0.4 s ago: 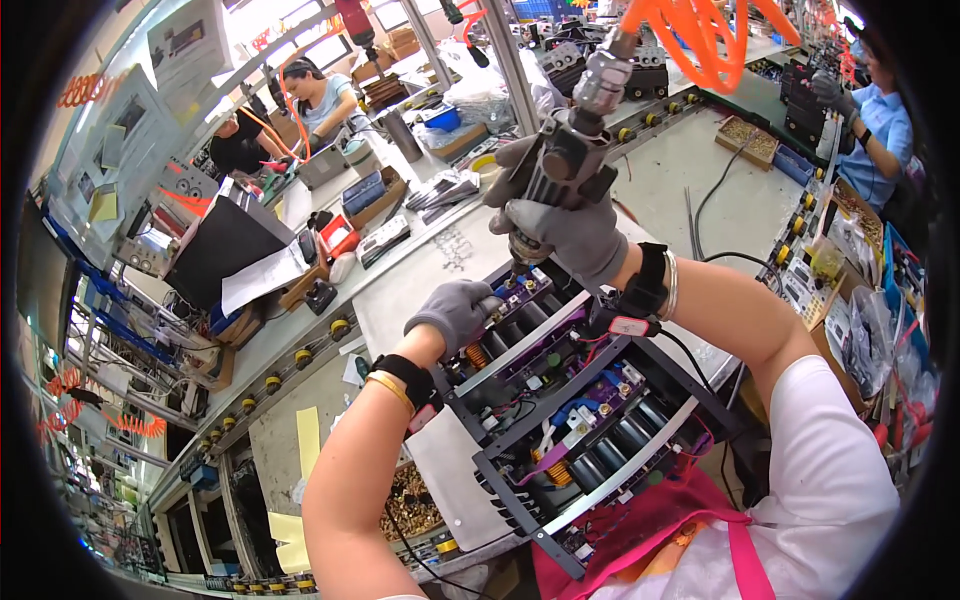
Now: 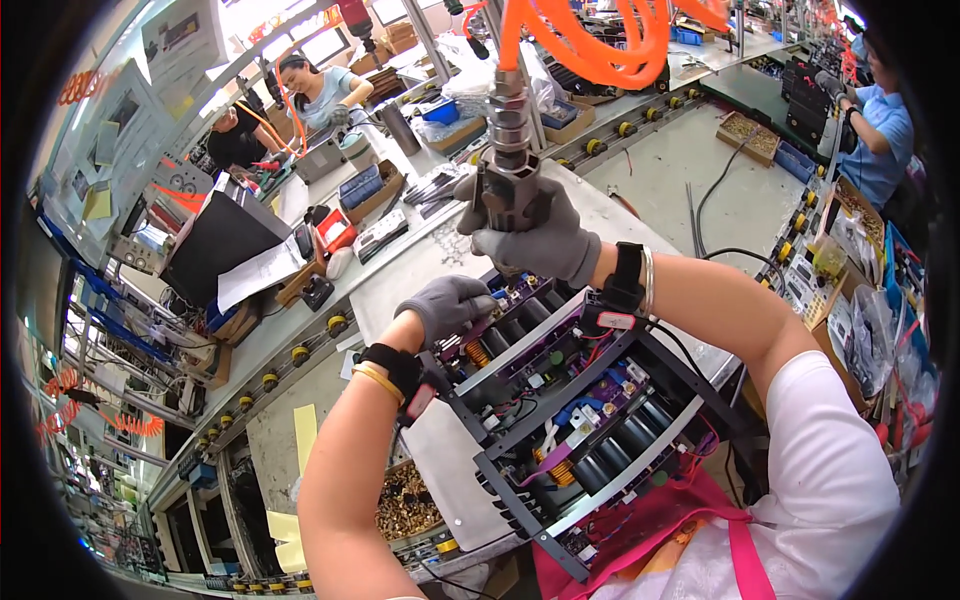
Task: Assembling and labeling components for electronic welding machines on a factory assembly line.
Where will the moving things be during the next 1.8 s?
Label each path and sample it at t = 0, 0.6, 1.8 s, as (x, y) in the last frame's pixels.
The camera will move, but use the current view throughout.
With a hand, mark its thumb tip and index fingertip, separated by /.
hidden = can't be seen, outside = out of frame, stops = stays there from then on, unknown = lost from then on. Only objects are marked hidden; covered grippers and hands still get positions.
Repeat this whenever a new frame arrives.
pneumatic screwdriver with orange coiled hose: (509, 192) (468, 175) (805, 205)
left hand: (494, 303)/(488, 312) (483, 290)/(473, 283) (382, 383)/(380, 372)
right hand: (475, 233)/(463, 195) (452, 213)/(455, 194) (777, 237)/(773, 188)

